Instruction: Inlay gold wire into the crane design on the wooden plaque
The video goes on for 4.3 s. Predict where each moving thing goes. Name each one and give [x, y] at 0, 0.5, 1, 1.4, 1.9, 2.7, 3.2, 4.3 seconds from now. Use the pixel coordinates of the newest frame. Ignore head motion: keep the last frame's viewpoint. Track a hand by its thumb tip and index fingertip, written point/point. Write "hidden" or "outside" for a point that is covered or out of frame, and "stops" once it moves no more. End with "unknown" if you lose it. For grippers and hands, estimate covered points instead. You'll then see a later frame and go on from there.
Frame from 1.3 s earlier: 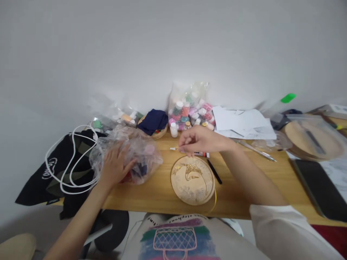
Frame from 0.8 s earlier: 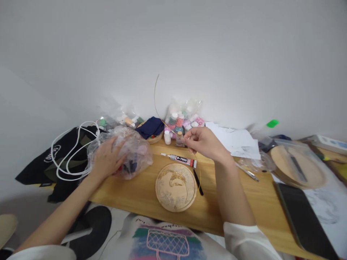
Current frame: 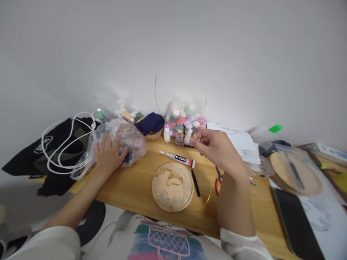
translucent plastic bag of craft supplies: [115, 144] [116, 145] [107, 144] stops
thin gold wire: [191, 141] [191, 141] [188, 138] [193, 126] [258, 124] [252, 123] [228, 122] [178, 158]
left hand: [127, 146]/[119, 136] [120, 148]/[120, 138] [140, 97]/[146, 97] [200, 84]/[204, 99] [253, 124]/[248, 144] [252, 127]/[247, 132] [229, 126]/[224, 129] [172, 158]/[171, 165]
right hand: [193, 143]/[193, 146] [192, 143]/[192, 147] [192, 140]/[192, 145] [197, 136]/[195, 141] [259, 132]/[265, 126] [250, 124]/[255, 127] [231, 122]/[231, 126] [180, 159]/[183, 160]

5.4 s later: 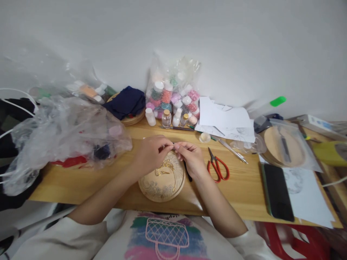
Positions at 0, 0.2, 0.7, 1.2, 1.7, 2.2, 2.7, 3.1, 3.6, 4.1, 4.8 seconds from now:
left hand: [172, 145]/[172, 151] [170, 144]/[172, 151] [170, 144]/[172, 151] [169, 144]/[172, 149] [169, 143]/[171, 149] [168, 143]/[171, 148] [166, 143]/[170, 146] [165, 144]/[167, 146] [167, 144]/[168, 146] [170, 147]/[171, 150] [170, 148]/[171, 152]
right hand: [174, 144]/[175, 148] [175, 143]/[175, 149] [176, 143]/[175, 146] [178, 142]/[178, 144] [178, 140]/[179, 146] [179, 140]/[180, 145] [182, 139]/[182, 144] [183, 139]/[184, 144] [180, 140]/[179, 148] [173, 145]/[173, 147] [172, 146]/[173, 148]

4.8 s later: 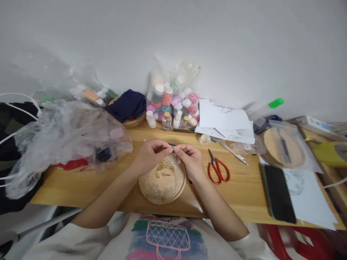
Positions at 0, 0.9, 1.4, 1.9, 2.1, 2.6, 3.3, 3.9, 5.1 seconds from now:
right hand: [173, 148]/[174, 150] [174, 147]/[175, 150] [180, 143]/[180, 147] [186, 141]/[187, 147] [186, 141]/[187, 147] [186, 140]/[186, 147] [173, 147]/[174, 150] [177, 145]/[178, 149] [176, 146]/[178, 148]

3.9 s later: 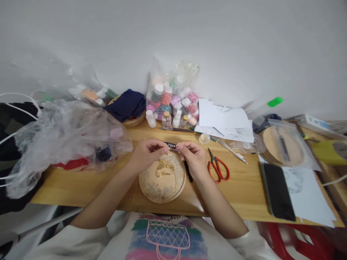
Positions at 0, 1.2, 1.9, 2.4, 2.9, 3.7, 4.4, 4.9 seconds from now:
right hand: [176, 144]/[178, 148] [176, 145]/[177, 147] [174, 146]/[176, 149] [172, 148]/[174, 150] [174, 146]/[177, 149] [172, 148]/[174, 151] [169, 149]/[172, 152] [173, 147]/[175, 150]

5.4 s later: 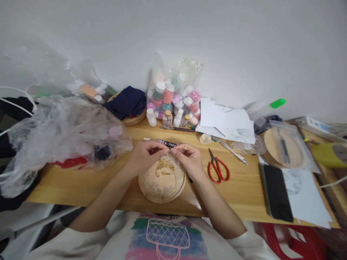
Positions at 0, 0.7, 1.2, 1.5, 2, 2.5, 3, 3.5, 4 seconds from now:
left hand: [168, 150]/[169, 154] [165, 150]/[164, 153] [165, 151]/[165, 155] [164, 152]/[165, 157] [165, 152]/[166, 157] [164, 152]/[164, 156] [167, 153]/[168, 158] [164, 152]/[162, 156] [165, 153]/[166, 157]

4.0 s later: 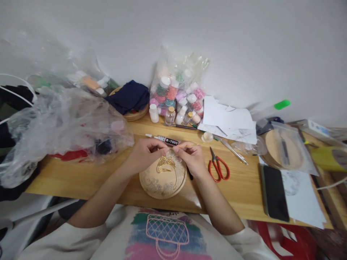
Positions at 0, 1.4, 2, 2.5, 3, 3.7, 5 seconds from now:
left hand: [168, 149]/[168, 154] [169, 149]/[170, 154] [167, 148]/[166, 152] [160, 147]/[158, 152] [156, 147]/[155, 149] [159, 146]/[158, 149] [163, 146]/[162, 151]
right hand: [172, 148]/[175, 150] [173, 149]/[176, 150] [176, 146]/[178, 149] [179, 145]/[179, 147] [183, 143]/[183, 146] [181, 142]/[184, 145] [180, 143]/[182, 146]

